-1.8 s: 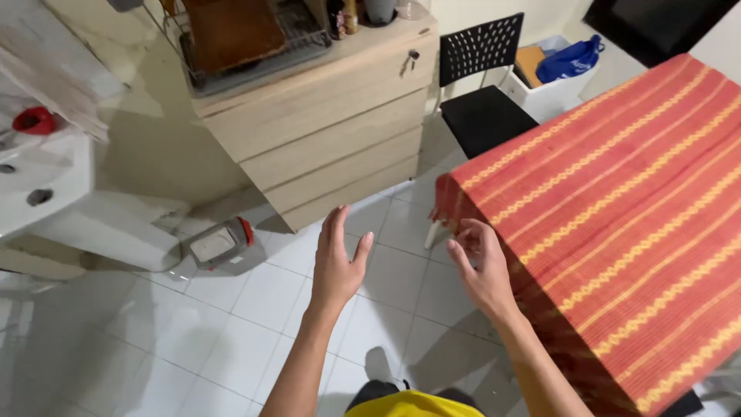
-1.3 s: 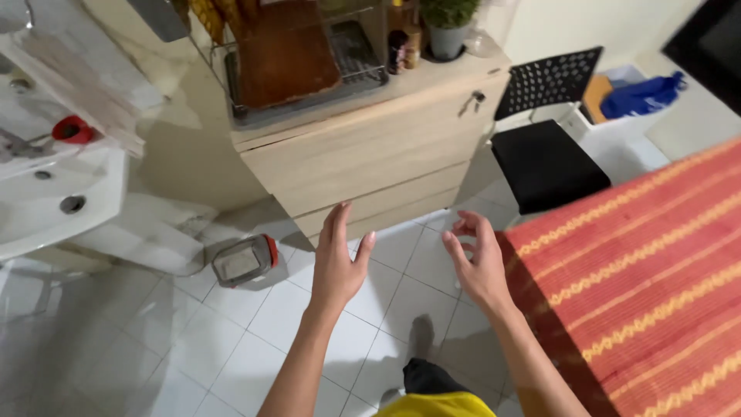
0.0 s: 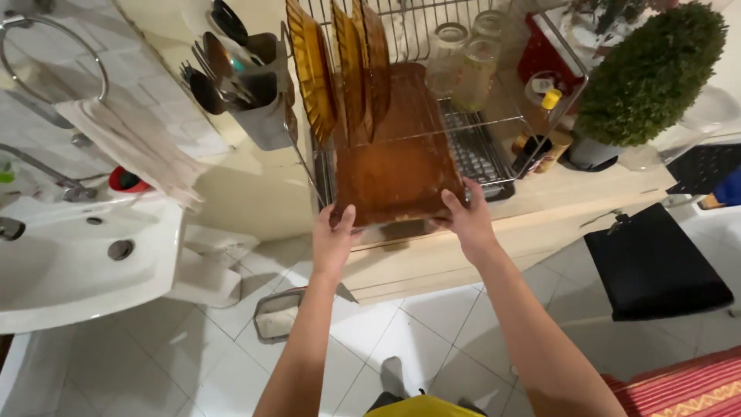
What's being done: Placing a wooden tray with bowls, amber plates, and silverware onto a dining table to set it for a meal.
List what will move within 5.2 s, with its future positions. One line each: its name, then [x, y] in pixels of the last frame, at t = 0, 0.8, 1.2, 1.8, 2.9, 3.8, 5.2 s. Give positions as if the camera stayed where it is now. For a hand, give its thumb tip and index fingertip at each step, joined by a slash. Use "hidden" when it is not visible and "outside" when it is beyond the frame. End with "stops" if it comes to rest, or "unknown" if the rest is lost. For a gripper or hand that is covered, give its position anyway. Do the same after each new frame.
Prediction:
wooden tray: [390, 148] [421, 212] [481, 273] [597, 353] outside outside outside
left hand: [350, 208]/[345, 203] [368, 206]/[374, 201] [411, 244]/[414, 235] [561, 407]/[563, 384] outside outside outside
right hand: [445, 192]/[458, 179] [506, 264]/[504, 241] [612, 339]/[600, 315] outside outside outside outside

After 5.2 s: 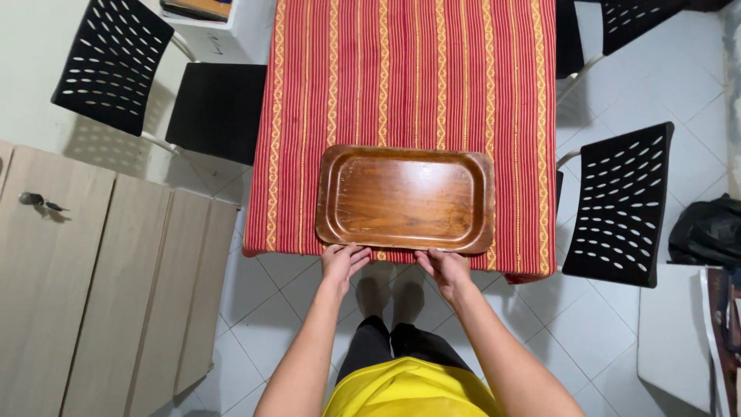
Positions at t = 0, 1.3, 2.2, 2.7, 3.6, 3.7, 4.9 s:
wooden tray: [405, 199] [390, 159] stops
light wooden drawer: [41, 319] [41, 319] [41, 319] [41, 319] [50, 347] [45, 349] [83, 370]
left hand: [352, 242]/[354, 243] outside outside outside outside outside [63, 415]/[76, 403]
right hand: [432, 248]/[427, 247] outside outside outside [21, 335]/[55, 339] [17, 336]/[52, 344] [68, 346]/[103, 342]

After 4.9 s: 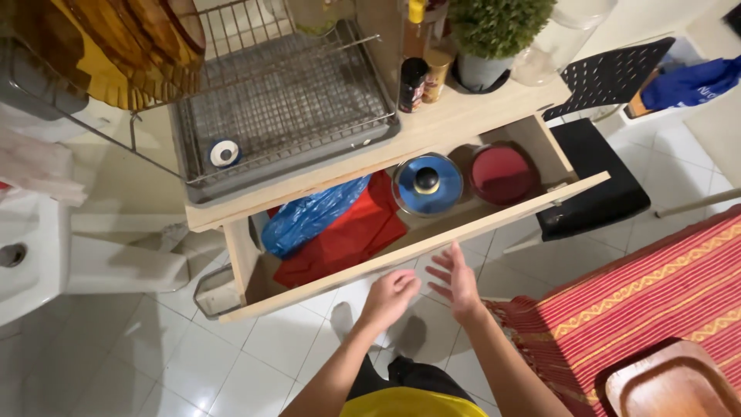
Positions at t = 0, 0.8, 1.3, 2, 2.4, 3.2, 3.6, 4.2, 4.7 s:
light wooden drawer: [419, 249] [414, 264] stops
bowl with blue knobbed lid: [427, 184] [427, 184] [427, 184] [432, 187] [436, 192] [460, 194] [566, 271] outside outside
left hand: [417, 281]/[412, 273] [412, 241]/[408, 241] [411, 219]/[406, 219] [414, 183]/[401, 185] [419, 192]/[415, 194] [437, 190]/[434, 183] [536, 249]/[531, 241] outside outside
right hand: [457, 245]/[443, 252] [435, 233]/[443, 228] [442, 213]/[454, 213] [432, 174]/[458, 170] [437, 179]/[460, 176] [472, 179]/[494, 173] [589, 264]/[614, 257] outside outside

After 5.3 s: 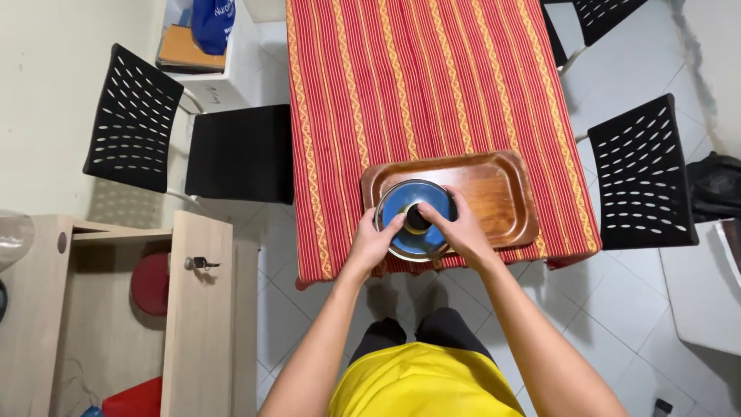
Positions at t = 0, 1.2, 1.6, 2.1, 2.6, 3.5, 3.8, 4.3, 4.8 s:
bowl with blue knobbed lid: [417, 220] [408, 203] [409, 203] [409, 200] [406, 195] stops
bowl with maroon lid: [153, 284] [153, 284] [153, 284] [153, 284] [153, 284] [153, 284] [153, 284] [153, 284] [144, 301]
left hand: [402, 215]/[394, 210] [398, 196]/[386, 193] [397, 197]/[385, 194] [386, 198]/[369, 195] [366, 188]/[345, 177] [90, 376]/[70, 366] [19, 409]/[12, 394] [57, 351]/[51, 355] [100, 326]/[110, 325]
right hand: [422, 207]/[437, 189] [414, 185]/[429, 165] [413, 184]/[427, 165] [420, 180]/[441, 156] [405, 177]/[407, 155] [134, 329]/[127, 299] [57, 354]/[64, 311] [49, 339]/[67, 296] [111, 299]/[117, 267]

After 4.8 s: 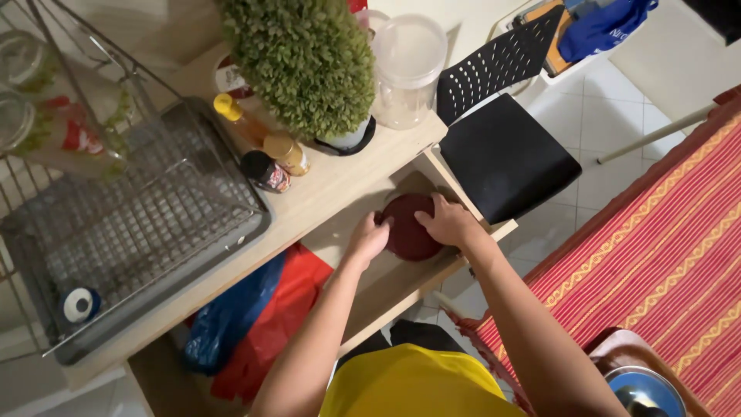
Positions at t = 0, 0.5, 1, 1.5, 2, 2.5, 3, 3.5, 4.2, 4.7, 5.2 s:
bowl with maroon lid: [413, 227] [400, 225] [418, 226] [526, 292] outside outside outside outside outside outside outside
left hand: [391, 217]/[385, 215] [373, 216]/[368, 205] [386, 217]/[390, 203] [493, 265]/[502, 244] outside outside outside outside outside outside outside
right hand: [417, 213]/[436, 193] [416, 216]/[424, 197] [437, 222]/[455, 203] [572, 318]/[580, 297] outside outside outside outside outside outside outside

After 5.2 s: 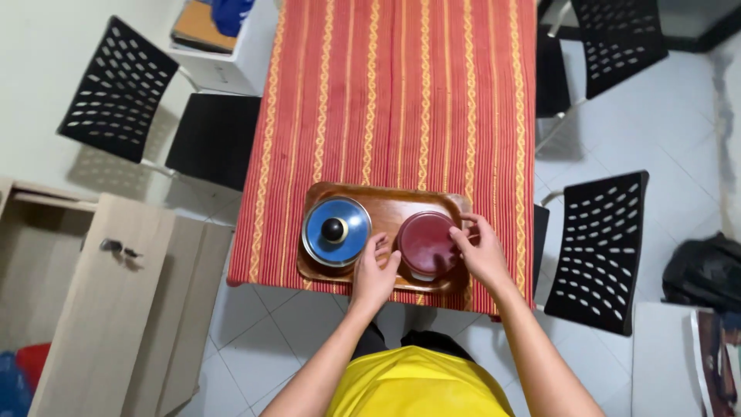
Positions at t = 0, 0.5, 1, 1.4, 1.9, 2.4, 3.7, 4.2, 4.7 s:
light wooden drawer: [93, 336] [93, 336] [93, 336] [93, 336] [88, 368] [75, 362] [6, 375] stops
left hand: [397, 252]/[383, 234] [263, 271]/[243, 252] outside outside outside outside outside [36, 329]/[16, 301] [257, 280]/[246, 254]
right hand: [452, 229]/[461, 216] [316, 241]/[319, 217] [76, 375]/[75, 347] outside outside outside outside [55, 329]/[36, 283] [313, 287]/[340, 247]

